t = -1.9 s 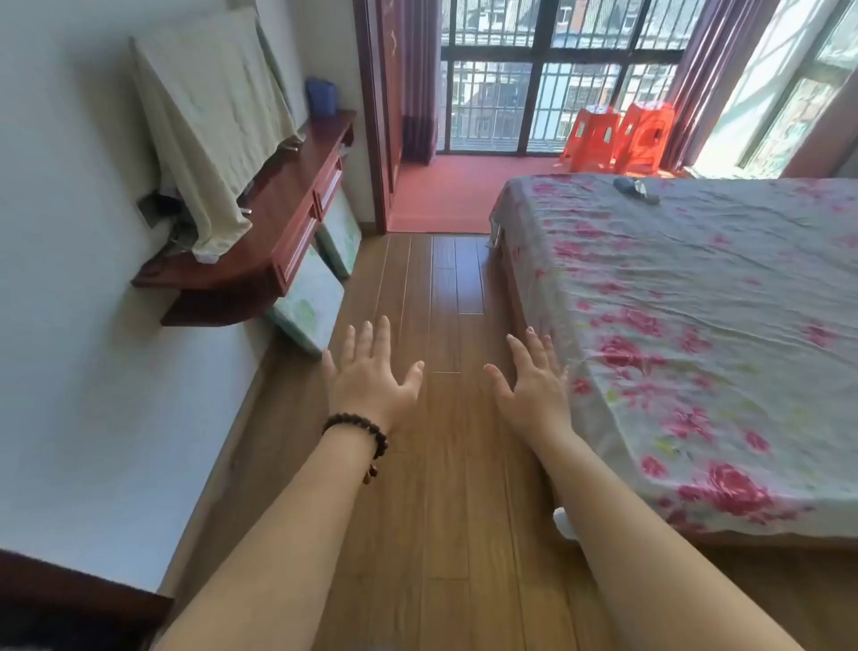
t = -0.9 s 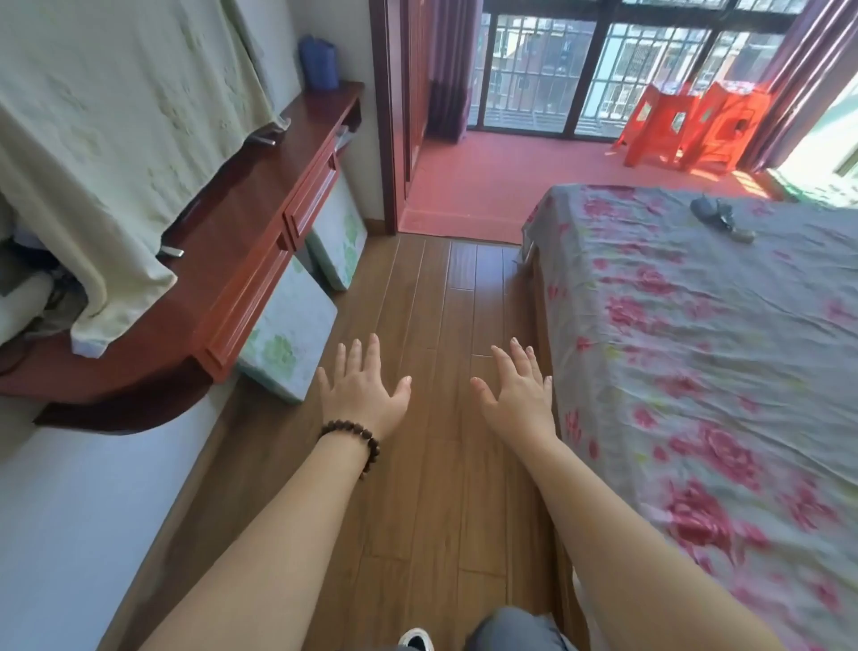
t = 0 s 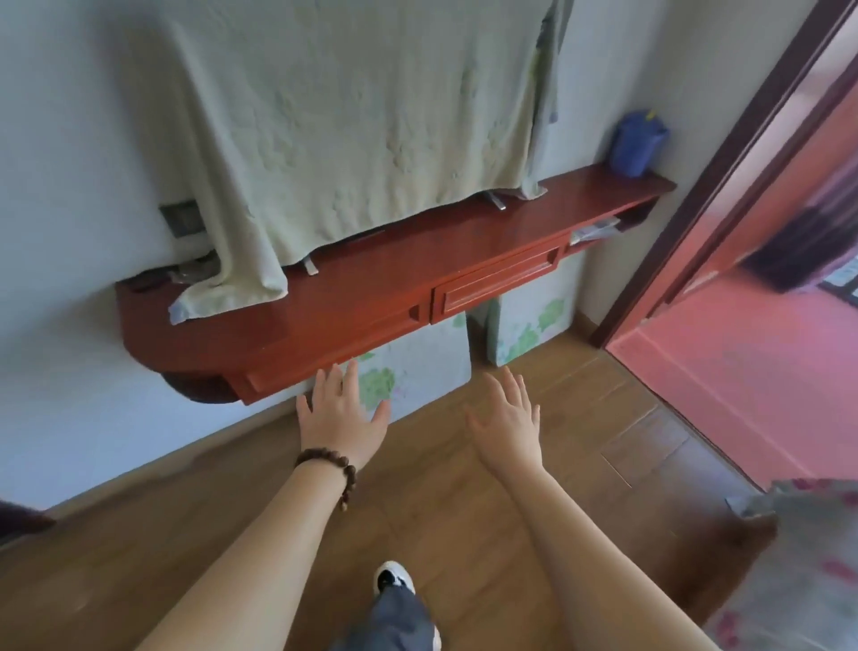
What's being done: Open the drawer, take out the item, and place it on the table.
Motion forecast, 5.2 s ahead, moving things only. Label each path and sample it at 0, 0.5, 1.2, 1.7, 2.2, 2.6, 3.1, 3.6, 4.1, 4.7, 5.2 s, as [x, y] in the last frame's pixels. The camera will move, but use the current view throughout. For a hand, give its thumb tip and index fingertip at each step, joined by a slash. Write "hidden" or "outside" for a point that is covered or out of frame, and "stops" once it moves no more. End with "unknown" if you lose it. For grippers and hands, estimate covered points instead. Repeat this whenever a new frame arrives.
red-fronted wooden drawer: [335, 352] [335, 352] [335, 352] [343, 349] [359, 366] [381, 395] [397, 420] stops
thin pale pink stick: hidden hidden hidden hidden [299, 414] [299, 414] [299, 414] [299, 414] [299, 414] [341, 402] [337, 285]
round white jar: hidden hidden hidden hidden [346, 380] [346, 380] [346, 380] [346, 380] [346, 380] [371, 389] [371, 283]
left hand: [384, 394]/[351, 354] [306, 340]/[266, 322] [295, 349]/[238, 379] [272, 354]/[230, 382] [276, 381]/[249, 413] [297, 424]/[267, 457] [312, 459]/[278, 494] [325, 435]/[293, 428] [329, 414]/[301, 420] [332, 386]/[329, 382] [332, 273]/[328, 275]
right hand: [468, 401]/[486, 368] [391, 318]/[398, 295] [412, 320]/[434, 297] [409, 317]/[439, 294] [429, 310]/[450, 318] [454, 341]/[475, 347] [471, 365]/[493, 368] [451, 367]/[458, 339] [354, 407]/[345, 365] [348, 376]/[344, 341] [353, 273]/[358, 245]

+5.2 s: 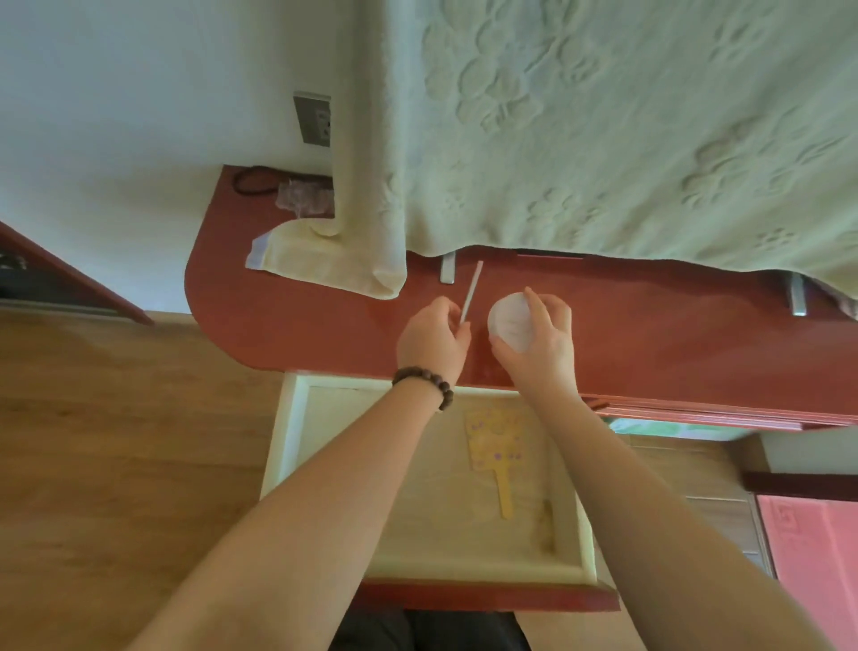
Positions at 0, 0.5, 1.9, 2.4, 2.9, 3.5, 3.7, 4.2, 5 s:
red-fronted wooden drawer: [436, 591] [436, 591] [436, 591] [436, 591] [436, 591] [436, 591] [436, 591] [422, 588] [429, 448]
yellow hand mirror: [495, 447] [495, 447] [490, 446] [600, 310] [578, 304] stops
left hand: [464, 317]/[457, 314] [466, 307]/[452, 302] [464, 365]/[411, 308] [465, 365]/[411, 307] [464, 363]/[409, 307] [439, 363]/[405, 316] [411, 425]/[392, 382] [414, 622]/[311, 591] [407, 482]/[332, 432]
right hand: [493, 333]/[528, 287] [491, 320]/[518, 279] [505, 483]/[517, 476] [601, 353]/[609, 350] [586, 337]/[595, 336] [582, 403]/[608, 375] [563, 484]/[584, 449] [513, 627]/[552, 571] [498, 462]/[588, 476]

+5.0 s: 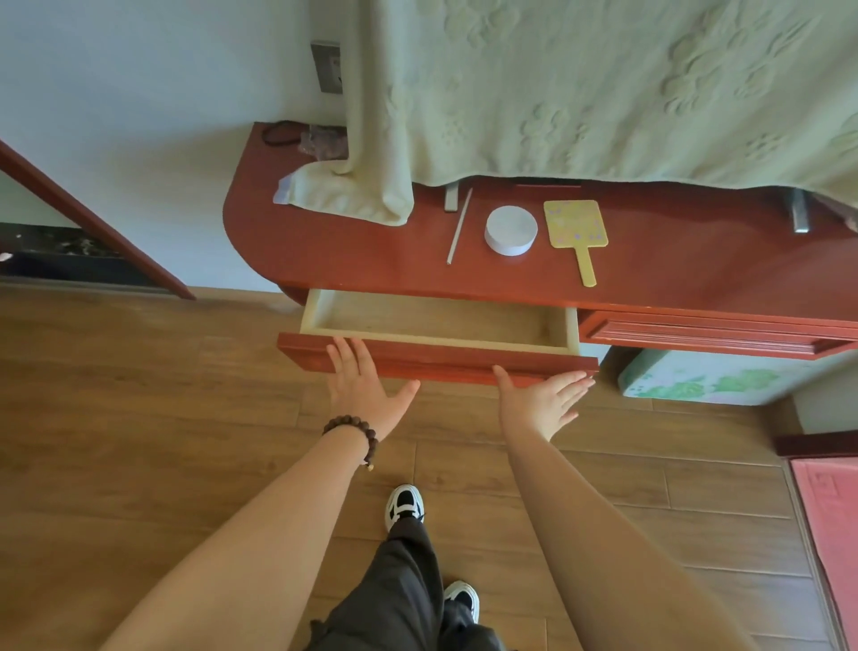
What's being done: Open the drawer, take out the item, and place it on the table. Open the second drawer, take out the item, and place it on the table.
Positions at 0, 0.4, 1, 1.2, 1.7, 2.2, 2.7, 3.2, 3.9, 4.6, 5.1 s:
red-fronted wooden drawer: [437, 358] [439, 321] [433, 315] stops
red-fronted wooden drawer: [711, 337] [711, 337] [711, 337] [711, 337] [711, 337] [711, 337] [711, 337] [721, 341] [753, 405] [787, 486] [784, 487]
left hand: [415, 377]/[349, 335] [424, 333]/[347, 313] [421, 326]/[367, 296] [469, 334]/[435, 293] [669, 355]/[644, 292] [788, 355]/[741, 305] [734, 348]/[666, 321] [680, 292]/[579, 310] [699, 384]/[608, 389] [701, 475]/[607, 467] [711, 409]/[649, 369]
right hand: [498, 362]/[584, 377] [490, 317]/[567, 329] [515, 313]/[571, 304] [565, 338]/[610, 318] [784, 415]/[828, 400] outside outside [852, 325]/outside outside outside [724, 429]/[740, 388]

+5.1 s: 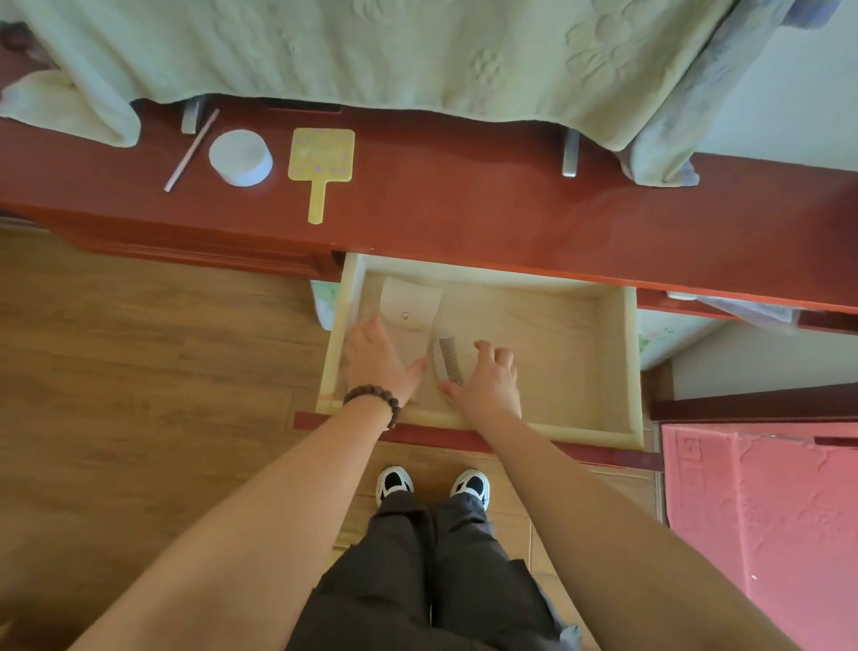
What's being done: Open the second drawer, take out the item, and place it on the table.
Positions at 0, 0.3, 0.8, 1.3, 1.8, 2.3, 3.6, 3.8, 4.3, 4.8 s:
red-fronted wooden drawer: [463, 438] [463, 438] [463, 438] [463, 438] [463, 438] [463, 438] [471, 427] [471, 408] [478, 340] [478, 302]
cream snap pouch: [406, 330] [407, 333] [412, 337] [393, 229] [409, 181] [406, 178] stops
small cream comb: [448, 362] [447, 362] [454, 352] [478, 247] [453, 189] stops
left hand: [429, 359]/[376, 315] [422, 372]/[371, 313] [403, 355]/[388, 339] [389, 253]/[363, 229] [398, 195]/[384, 183] [402, 195]/[370, 165] [460, 503]/[431, 437] [454, 488]/[431, 416] [466, 377]/[403, 320] [464, 301]/[382, 278]
right hand: [441, 380]/[480, 341] [433, 381]/[474, 342] [453, 371]/[459, 363] [483, 253]/[477, 252] [459, 176]/[463, 179] [453, 189]/[467, 191] [528, 482]/[557, 433] [524, 490]/[582, 439] [512, 335]/[604, 363] [512, 289]/[601, 307]

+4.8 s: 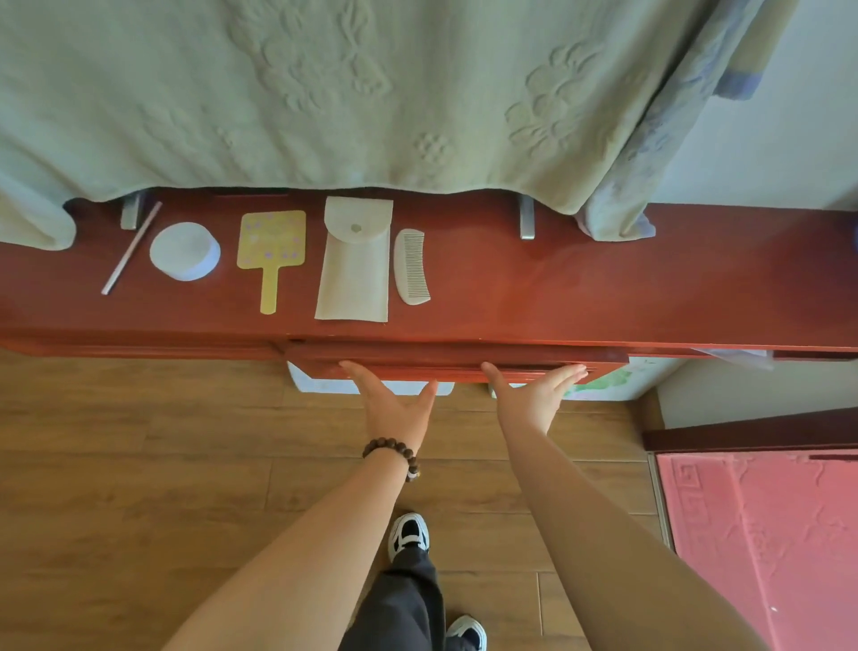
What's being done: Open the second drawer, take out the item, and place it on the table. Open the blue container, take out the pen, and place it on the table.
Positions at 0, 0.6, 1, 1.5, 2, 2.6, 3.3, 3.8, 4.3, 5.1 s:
blue lid with yellow knob: hidden hidden outside outside outside outside [787, 260] [779, 269] stops
black pen: hidden hidden hidden hidden hidden hidden outside outside outside [754, 254]
left hand: [434, 378]/[345, 362] [448, 380]/[400, 354] [651, 345]/[609, 286] outside outside outside [825, 233]/[808, 235] outside outside [758, 227]/[759, 214]
right hand: [483, 360]/[577, 368] [513, 360]/[570, 350] [735, 390]/[790, 378] outside outside outside outside outside outside outside

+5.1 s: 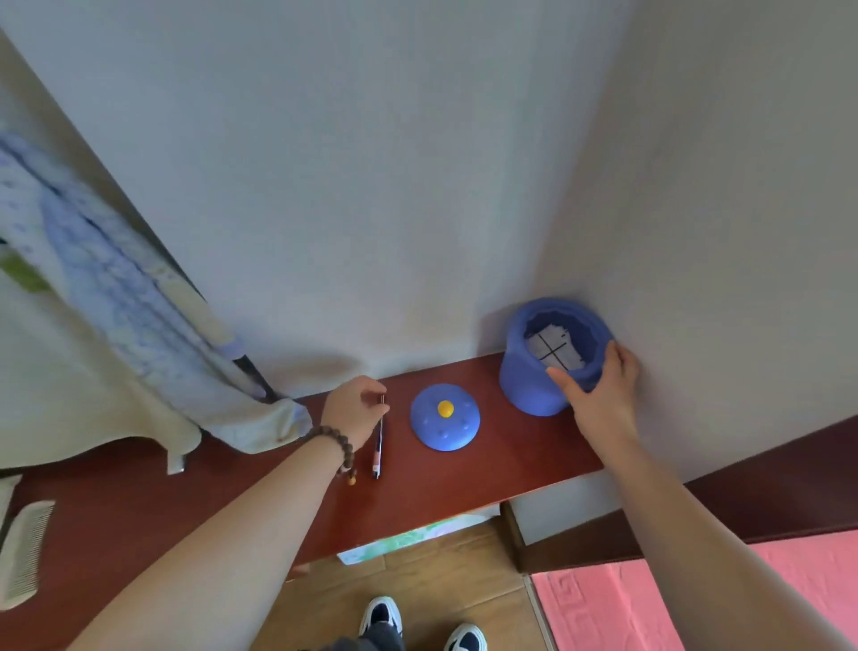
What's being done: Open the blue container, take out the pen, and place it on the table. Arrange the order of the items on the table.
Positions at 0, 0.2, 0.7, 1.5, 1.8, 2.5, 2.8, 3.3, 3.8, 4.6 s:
blue lid with yellow knob: [445, 416] [445, 416] [445, 416] [491, 351] [561, 324] [568, 335] [569, 334] [563, 335] [563, 335] hidden
black pen: [379, 438] [378, 450] hidden hidden hidden hidden hidden hidden [402, 456] [102, 492]
left hand: [384, 408]/[386, 394] [392, 418]/[390, 405] [439, 423]/[428, 388] [482, 348]/[476, 334] [556, 317]/[552, 304] [572, 325]/[565, 321] [571, 324]/[563, 318] [482, 351]/[471, 323] [317, 449]/[302, 422] outside
right hand: [551, 369]/[609, 342] [553, 370]/[608, 341] [553, 369]/[610, 340] [553, 369]/[610, 341] [549, 370]/[605, 339] [547, 368]/[607, 340] [548, 367]/[606, 339] [553, 370]/[612, 339] [384, 456]/[421, 432] [100, 520]/[125, 519]

